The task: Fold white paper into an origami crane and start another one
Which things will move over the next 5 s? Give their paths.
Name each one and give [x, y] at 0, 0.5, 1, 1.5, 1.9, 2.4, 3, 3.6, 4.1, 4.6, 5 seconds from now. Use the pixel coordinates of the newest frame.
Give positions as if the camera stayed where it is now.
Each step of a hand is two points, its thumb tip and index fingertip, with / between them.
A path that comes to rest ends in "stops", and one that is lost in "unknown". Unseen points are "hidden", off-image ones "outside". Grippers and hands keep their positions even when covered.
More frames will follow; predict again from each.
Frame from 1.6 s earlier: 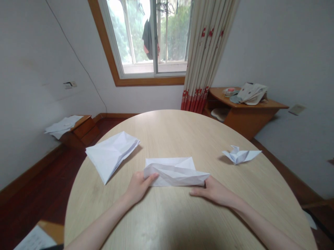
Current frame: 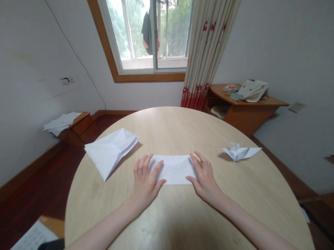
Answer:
left hand: [162, 176]/[162, 163] [167, 186]/[173, 185] [168, 188]/[172, 186] [156, 184]/[163, 187] [165, 186]/[168, 188] [172, 183]/[164, 182] [171, 183]/[162, 181] [161, 184]/[159, 183] [154, 185]/[154, 182] [150, 187]/[153, 182] [148, 189]/[153, 182]
right hand: [190, 173]/[189, 155] [191, 181]/[177, 179] [185, 189]/[176, 187] [192, 184]/[177, 182] [187, 176]/[180, 171] [181, 179]/[183, 182] [182, 179]/[187, 181] [192, 175]/[193, 175] [199, 175]/[199, 173] [203, 174]/[201, 174] [203, 175]/[202, 175]

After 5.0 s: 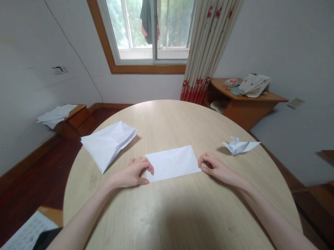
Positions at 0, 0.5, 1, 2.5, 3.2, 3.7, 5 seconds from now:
left hand: [147, 181]/[151, 175] [148, 181]/[152, 175] [145, 180]/[153, 174] [158, 170]/[162, 156] [160, 182]/[165, 177] [161, 184]/[170, 170] [160, 171]/[154, 175]
right hand: [202, 168]/[200, 168] [204, 164]/[201, 166] [198, 157]/[196, 154] [187, 177]/[179, 167] [189, 186]/[174, 169] [193, 182]/[175, 169] [188, 168]/[192, 174]

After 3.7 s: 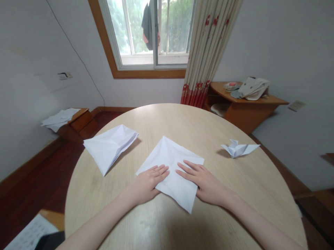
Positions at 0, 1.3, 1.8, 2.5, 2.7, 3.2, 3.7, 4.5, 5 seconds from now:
white square paper sheet: [173, 169] [173, 167] [173, 170] [172, 170] [172, 170] [173, 172] [171, 184] [170, 187] [170, 187]
left hand: [162, 186]/[171, 173] [161, 173]/[155, 177] [161, 171]/[151, 174] [163, 175]/[152, 171] [163, 175]/[156, 163] [163, 183]/[172, 180] [170, 197]/[175, 192] [173, 203]/[182, 198] [173, 206]/[181, 200]
right hand: [193, 185]/[175, 172] [188, 170]/[192, 177] [185, 171]/[192, 176] [187, 168]/[187, 160] [187, 168]/[188, 169] [185, 174]/[186, 174] [182, 186]/[179, 174] [182, 180]/[181, 174] [187, 171]/[186, 169]

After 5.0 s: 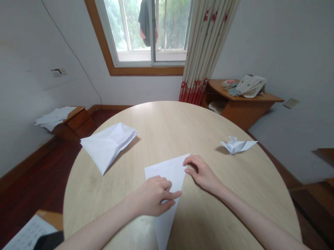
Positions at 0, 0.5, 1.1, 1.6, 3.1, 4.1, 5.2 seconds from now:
white square paper sheet: [170, 184] [168, 189] [167, 194] [167, 194] [166, 190] stops
left hand: [173, 203]/[181, 197] [172, 211]/[179, 204] [171, 217]/[178, 212] [170, 220]/[178, 216] [169, 185]/[176, 178] unknown
right hand: [186, 169]/[185, 167] [188, 165]/[188, 164] [189, 162]/[190, 163] [190, 161]/[191, 163] [178, 179]/[185, 186] [177, 196]/[187, 199] [181, 232]/[188, 233]

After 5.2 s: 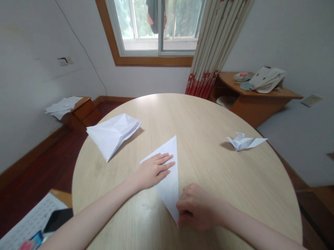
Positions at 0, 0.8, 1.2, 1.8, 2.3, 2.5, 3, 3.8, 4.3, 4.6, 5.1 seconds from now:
white square paper sheet: [166, 178] [166, 178] [165, 175] [165, 174] [165, 173] [165, 173] [165, 172] [164, 170] [166, 169] [165, 173] [167, 172]
left hand: [169, 171]/[176, 164] [166, 166]/[175, 158] [152, 151]/[157, 148] [152, 150]/[155, 149] [153, 150]/[157, 148] [154, 152]/[157, 149] [156, 156]/[160, 150] [155, 151]/[160, 152] [157, 157]/[168, 156] [156, 159]/[171, 162] [160, 170]/[171, 167]
right hand: [179, 219]/[186, 220] [176, 182]/[169, 175] [176, 181]/[169, 170] [176, 181]/[169, 169] [174, 187]/[168, 171] [174, 186]/[168, 171] [174, 186]/[168, 172] [175, 182]/[168, 171] [194, 168]/[190, 152] [191, 174]/[183, 163] [184, 188]/[175, 173]

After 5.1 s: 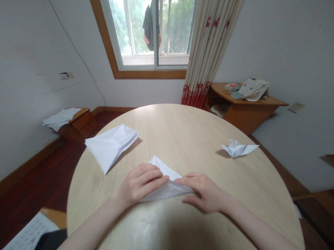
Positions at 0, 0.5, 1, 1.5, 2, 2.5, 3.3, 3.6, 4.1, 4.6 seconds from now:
white square paper sheet: [165, 183] [164, 165] [169, 160] [170, 160] [169, 156] [170, 159] [172, 165] [174, 165] [171, 165] [171, 165]
left hand: [158, 180]/[169, 177] [163, 189]/[177, 184] [161, 195]/[169, 172] [151, 184]/[166, 173] [154, 175]/[161, 172] [154, 169]/[156, 173] [156, 166]/[147, 148] [156, 167]/[154, 150] [159, 177]/[171, 179] [166, 183]/[172, 182]
right hand: [183, 199]/[173, 183] [187, 183]/[179, 171] [186, 184]/[181, 168] [193, 179]/[184, 171] [193, 171]/[186, 172] [194, 167]/[190, 169] [193, 164]/[191, 162] [193, 164]/[193, 148] [191, 181]/[173, 176] [185, 184]/[173, 181]

